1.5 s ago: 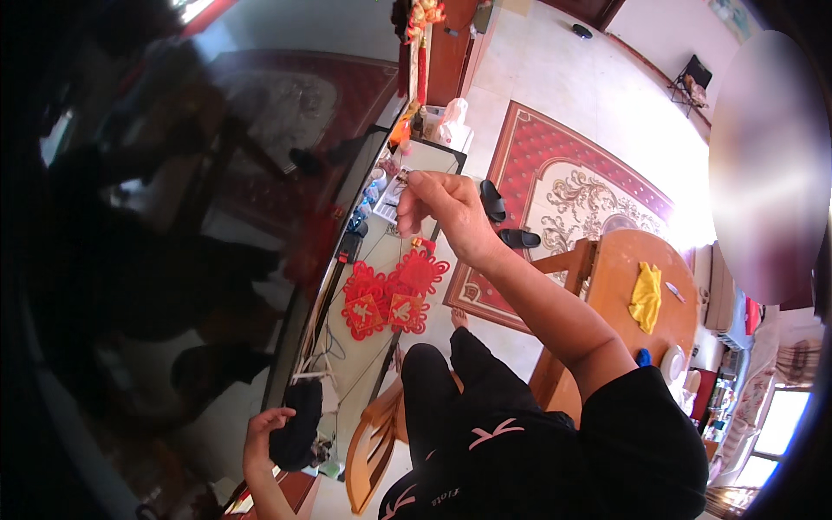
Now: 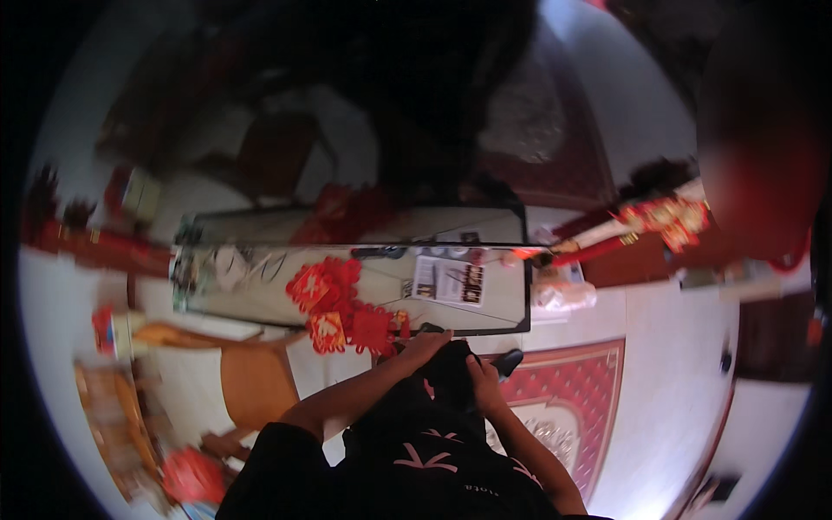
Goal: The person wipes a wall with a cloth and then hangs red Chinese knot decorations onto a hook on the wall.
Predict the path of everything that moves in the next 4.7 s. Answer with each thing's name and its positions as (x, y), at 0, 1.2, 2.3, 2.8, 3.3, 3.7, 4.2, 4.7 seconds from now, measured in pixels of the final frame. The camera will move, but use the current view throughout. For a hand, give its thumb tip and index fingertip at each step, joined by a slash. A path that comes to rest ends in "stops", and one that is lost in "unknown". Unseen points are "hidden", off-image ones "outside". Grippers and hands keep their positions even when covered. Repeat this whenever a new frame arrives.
black cloth: (450, 369) (430, 418) (410, 445) (393, 502) (394, 506) (403, 509) outside outside
red Chinese knot string with gold-lettered panels: (343, 308) (351, 310) (323, 427) (332, 480) (334, 489) (299, 491) outside outside
left hand: (451, 332)/(451, 346) (416, 435)/(427, 431) (363, 442)/(366, 422) (346, 509)/(335, 486) (382, 501)/(367, 502) (379, 510)/(354, 508) outside outside
right hand: (468, 358)/(459, 363) (336, 286)/(348, 276) (336, 412)/(310, 392) (365, 473)/(336, 460) (330, 490)/(319, 467) (338, 515)/(306, 500) (346, 513)/(317, 507) outside

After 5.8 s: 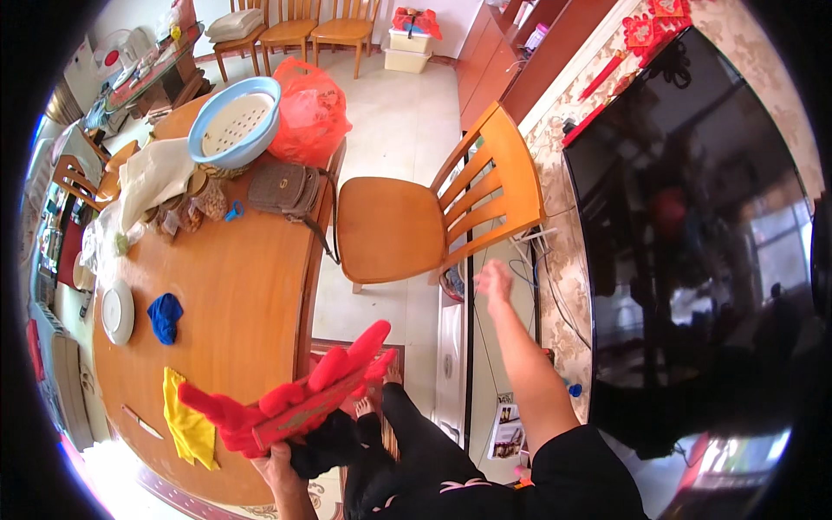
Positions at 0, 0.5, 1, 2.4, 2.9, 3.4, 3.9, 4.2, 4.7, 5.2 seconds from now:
black cloth: (328, 445) (378, 397) (344, 446) outside hidden hidden hidden outside outside outside
red Chinese knot string with gold-lettered panels: (302, 400) (364, 329) (324, 373) outside outside outside outside outside outside outside
wooden slat-back chair: (432, 218) (429, 218) (430, 270) (447, 476) (492, 475) (512, 466) (509, 482) (494, 500) outside outside
left hand: (275, 443)/(261, 410) (340, 374)/(327, 355) (299, 418)/(288, 394) outside outside outside outside outside outside outside
right hand: (497, 261)/(496, 262) (527, 226)/(527, 221) (494, 320)/(496, 313) outside outside outside/(503, 513) outside/(505, 518) outside outside outside

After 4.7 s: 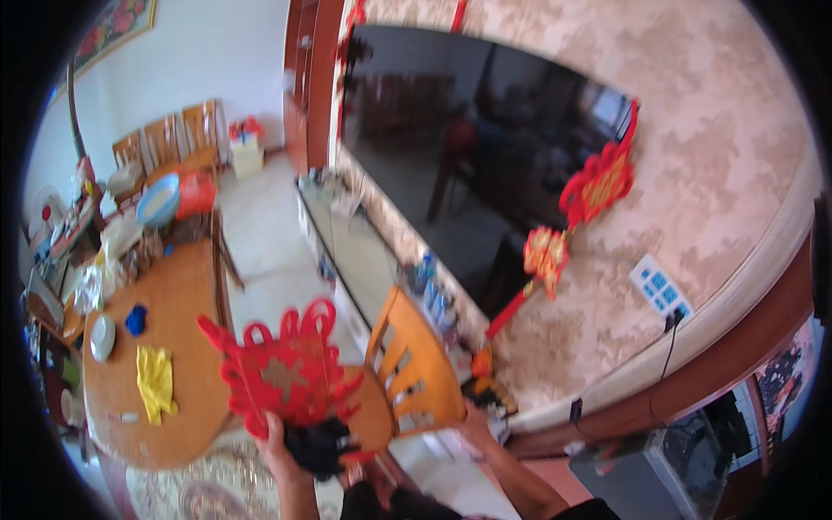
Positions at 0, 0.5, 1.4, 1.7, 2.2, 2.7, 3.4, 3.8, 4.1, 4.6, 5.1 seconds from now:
black cloth: (318, 446) (340, 467) (327, 443) (370, 434) (346, 341) (339, 241) (403, 117) (592, 5) (675, 42) (721, 62) (689, 55)
red Chinese knot string with gold-lettered panels: (286, 377) (308, 401) (264, 327) (308, 301) (347, 276) (347, 202) (455, 119) (646, 8) (705, 62) (747, 61) (743, 82)
wooden slat-back chair: (394, 383) (426, 417) (413, 426) (418, 428) (416, 415) (404, 418) (505, 306) stops
left hand: (264, 415)/(258, 397) (278, 439)/(280, 419) (199, 408)/(235, 354) (272, 373)/(290, 335) (318, 292)/(321, 283) (319, 215)/(323, 215) (393, 103)/(399, 105) (577, 8)/(575, 25) (669, 38)/(672, 46) (724, 37)/(725, 49) (691, 25)/(687, 35)
right hand: (439, 425)/(450, 400) (481, 462)/(484, 435) (466, 405)/(468, 375) (468, 406)/(469, 375) (466, 418)/(471, 411) (468, 433)/(481, 429) (550, 207)/(544, 216) unknown

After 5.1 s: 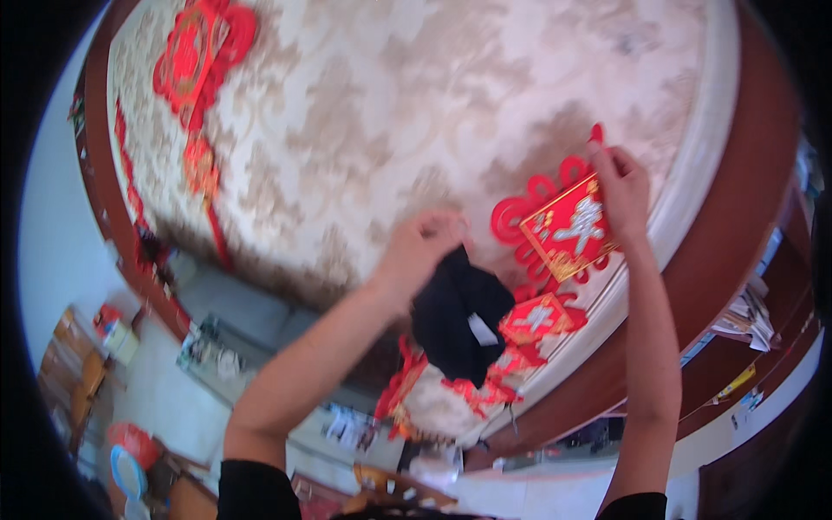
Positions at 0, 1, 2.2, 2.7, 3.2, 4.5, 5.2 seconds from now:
black cloth: (460, 316) (417, 424) (341, 391) (309, 356) (307, 375) (639, 201) (522, 337)
red Chinese knot string with gold-lettered panels: (546, 273) (463, 340) (342, 335) (327, 348) (337, 357) (355, 369) (355, 369)
left hand: (470, 235)/(466, 222) (416, 363)/(419, 347) (315, 311)/(332, 307) (302, 287)/(314, 295) (308, 326)/(303, 305) (490, 264)/(494, 242) (516, 323)/(521, 327)
right hand: (593, 146)/(589, 162) (538, 249)/(518, 232) (425, 392)/(387, 404) (329, 398)/(333, 377) (350, 381)/(353, 368) (617, 172)/(635, 168) (567, 300)/(532, 298)

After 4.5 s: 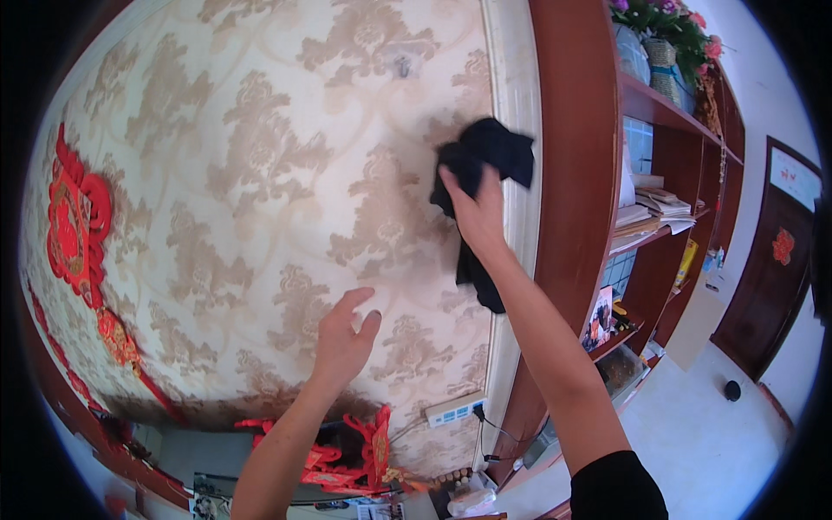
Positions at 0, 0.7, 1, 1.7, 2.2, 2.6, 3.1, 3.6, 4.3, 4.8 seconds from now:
black cloth: (481, 188) (445, 358) (445, 427) (455, 446) (420, 399) (443, 425) (483, 175) (489, 105) (374, 42) (525, 69)
left hand: (374, 317)/(369, 296) (430, 351)/(439, 350) (429, 385)/(426, 379) (423, 443)/(414, 426) (380, 364)/(377, 366) (493, 353)/(463, 349) (406, 176)/(395, 141) (376, 143)/(376, 99) (384, 148)/(378, 121) (387, 143)/(384, 103)
right hand: (447, 177)/(465, 162) (465, 307)/(437, 320) (448, 367)/(433, 373) (462, 400)/(452, 386) (485, 342)/(481, 327) (444, 394)/(451, 362) (491, 146)/(511, 125) (463, 79)/(477, 57) (353, 22)/(339, 8) (496, 55)/(507, 47)

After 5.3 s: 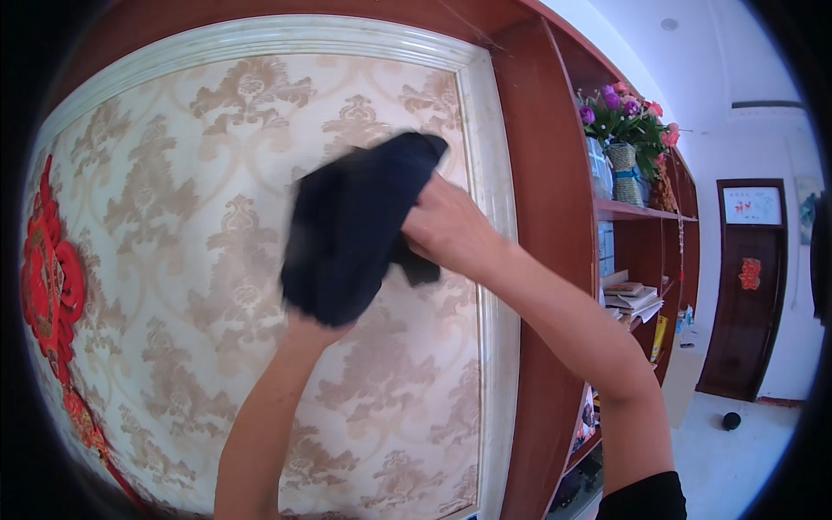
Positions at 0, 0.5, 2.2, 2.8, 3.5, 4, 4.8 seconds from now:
black cloth: (358, 224) (482, 162) (474, 216) (490, 403) (549, 273) (534, 145) (543, 429)
left hand: (368, 290)/(363, 251) (363, 290)/(364, 248) (368, 262)/(367, 225) (480, 403)/(456, 371) (563, 271)/(556, 231) (560, 99)/(534, 70) (539, 417)/(521, 397)
right hand: (399, 222)/(393, 219) (501, 157)/(508, 152) (475, 218)/(477, 199) (478, 380)/(459, 365) (576, 276)/(598, 237) (574, 289)/(591, 240) (581, 269)/(596, 236)

